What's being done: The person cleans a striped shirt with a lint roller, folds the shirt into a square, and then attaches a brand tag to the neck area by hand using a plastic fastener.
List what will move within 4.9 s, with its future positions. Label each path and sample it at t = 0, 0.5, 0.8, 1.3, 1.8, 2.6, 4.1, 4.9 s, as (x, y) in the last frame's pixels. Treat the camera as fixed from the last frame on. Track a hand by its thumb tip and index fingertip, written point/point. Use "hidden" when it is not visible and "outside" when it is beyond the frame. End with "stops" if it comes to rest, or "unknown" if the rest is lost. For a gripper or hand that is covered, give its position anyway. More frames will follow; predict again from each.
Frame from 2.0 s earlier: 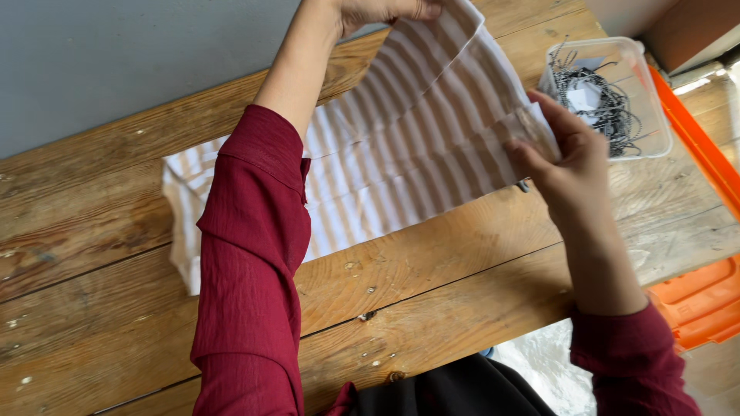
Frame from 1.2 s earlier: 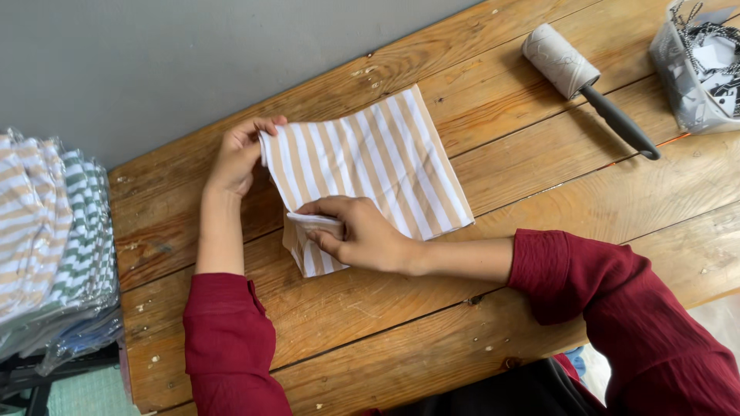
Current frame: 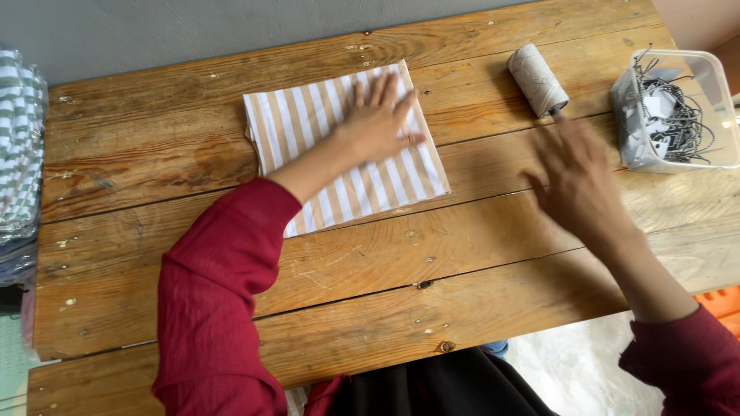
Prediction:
beige and white striped shirt: (345, 150) (346, 151) (338, 145) (338, 149) (334, 152) (331, 155) (326, 162) (332, 160)
lint roller with gray handle: (548, 98) (459, 109) (448, 65) (433, 63) (307, 201) (361, 210) (316, 131) (455, 74)
left hand: (427, 142)/(418, 93) (357, 194)/(332, 146) (339, 207)/(308, 146) (288, 142)/(267, 97) (248, 118)/(260, 100) (246, 117)/(254, 102) (238, 124)/(204, 65) (390, 112)/(377, 92)
right hand: (518, 179)/(524, 141) (488, 154)/(481, 125) (473, 111)/(465, 87) (452, 106)/(448, 83) (373, 224)/(343, 202) (439, 221)/(397, 203) (376, 129)/(345, 114) (465, 112)/(469, 84)

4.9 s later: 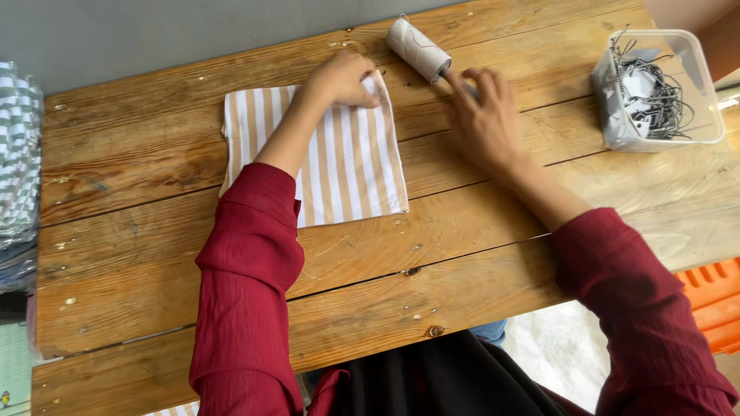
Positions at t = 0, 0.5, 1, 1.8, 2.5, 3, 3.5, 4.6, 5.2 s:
beige and white striped shirt: (321, 156) (342, 112) (294, 19) (333, 131) (329, 131) (322, 134) (338, 135) (340, 137) (346, 140)
lint roller with gray handle: (430, 62) (417, 61) (417, 61) (399, 87) (325, 49) (289, 52) (312, 239) (449, 44) (433, 76)
left hand: (377, 106)/(363, 87) (267, 43)/(260, 21) (175, 91)/(186, 72) (403, 229)/(414, 174) (398, 229)/(412, 176) (386, 202)/(396, 168) (278, 127)/(285, 110) (404, 217)/(401, 161) (531, 200)/(532, 143)
right hand: (446, 101)/(448, 73) (445, 98)/(457, 114) (415, 49)/(408, 32) (447, 117)/(438, 99) (378, 59)/(345, 50) (335, 63)/(309, 48) (382, 232)/(341, 222) (472, 81)/(460, 51) (638, 119)/(644, 117)

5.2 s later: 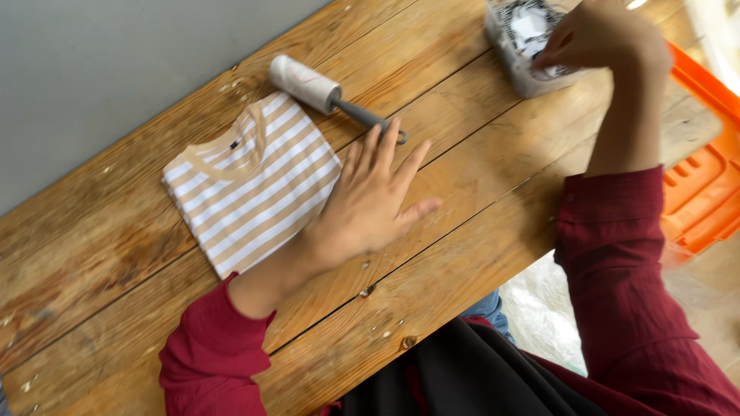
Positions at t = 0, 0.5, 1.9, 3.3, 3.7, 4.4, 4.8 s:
black brand tag with string fastener: hidden hidden (556, 22) hidden hidden (282, 204) (230, 181)
left hand: (440, 199)/(427, 138) outside (531, 5)/(534, 6) unknown
right hand: (539, 65)/(545, 59) (589, 16)/(586, 23) (577, 1)/(582, 1) (564, 32)/(550, 35) outside (331, 173)/(325, 157) (231, 197)/(227, 188)

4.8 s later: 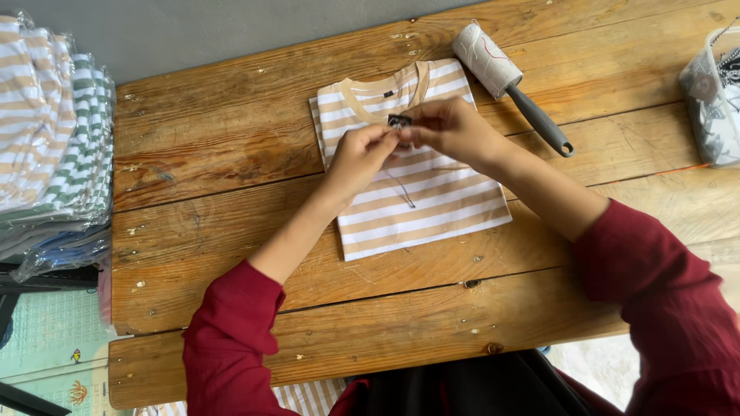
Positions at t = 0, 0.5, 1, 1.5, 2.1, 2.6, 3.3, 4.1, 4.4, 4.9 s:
black brand tag with string fastener: (399, 124) (405, 95) (398, 105) (393, 104) (402, 128) (404, 126) (404, 125) (399, 113) stops
left hand: (404, 134)/(411, 134) (387, 92)/(390, 88) (393, 92)/(397, 91) (392, 94)/(395, 95) (405, 125)/(393, 121) (382, 97)/(380, 85) (383, 92)/(383, 91) (387, 95)/(381, 89) stops
right hand: (395, 140)/(391, 130) (403, 87)/(407, 77) (394, 103)/(395, 89) (401, 85)/(402, 81) (405, 68)/(403, 68) (391, 75)/(386, 71) (394, 78)/(387, 75) (398, 88)/(391, 85) stops

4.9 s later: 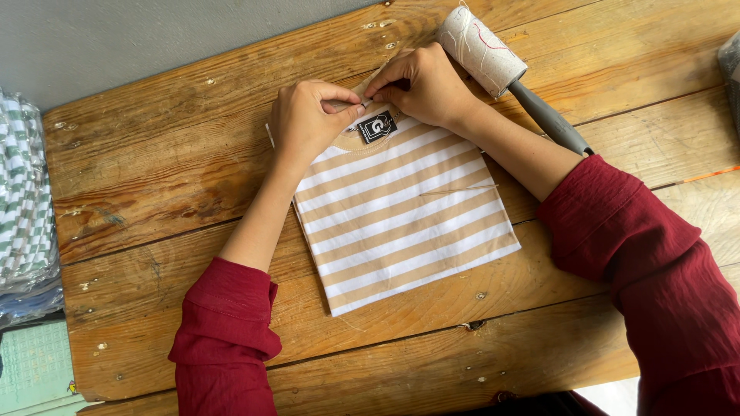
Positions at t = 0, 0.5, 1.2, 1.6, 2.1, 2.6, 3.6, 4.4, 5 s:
right hand: (373, 96)/(365, 94) (373, 94)/(364, 93) (371, 99)/(361, 88) (371, 102)/(354, 77) (378, 96)/(349, 67) (377, 98)/(355, 52) (381, 97)/(359, 51) (386, 97)/(364, 55) (386, 96)/(364, 54)

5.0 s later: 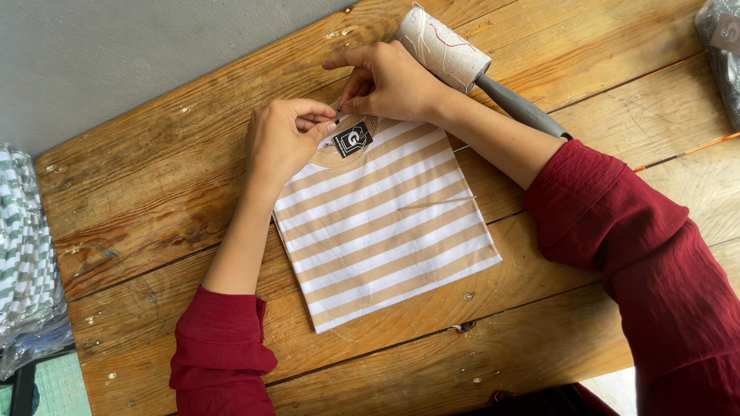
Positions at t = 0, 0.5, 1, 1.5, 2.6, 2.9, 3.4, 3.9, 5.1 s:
right hand: (351, 108)/(323, 68) (355, 107)/(323, 69) (352, 109)/(323, 68) (350, 111)/(322, 69) (349, 115)/(316, 50) (361, 121)/(343, 92) (389, 133)/(390, 137) (364, 104)/(349, 109) (361, 101)/(355, 105)

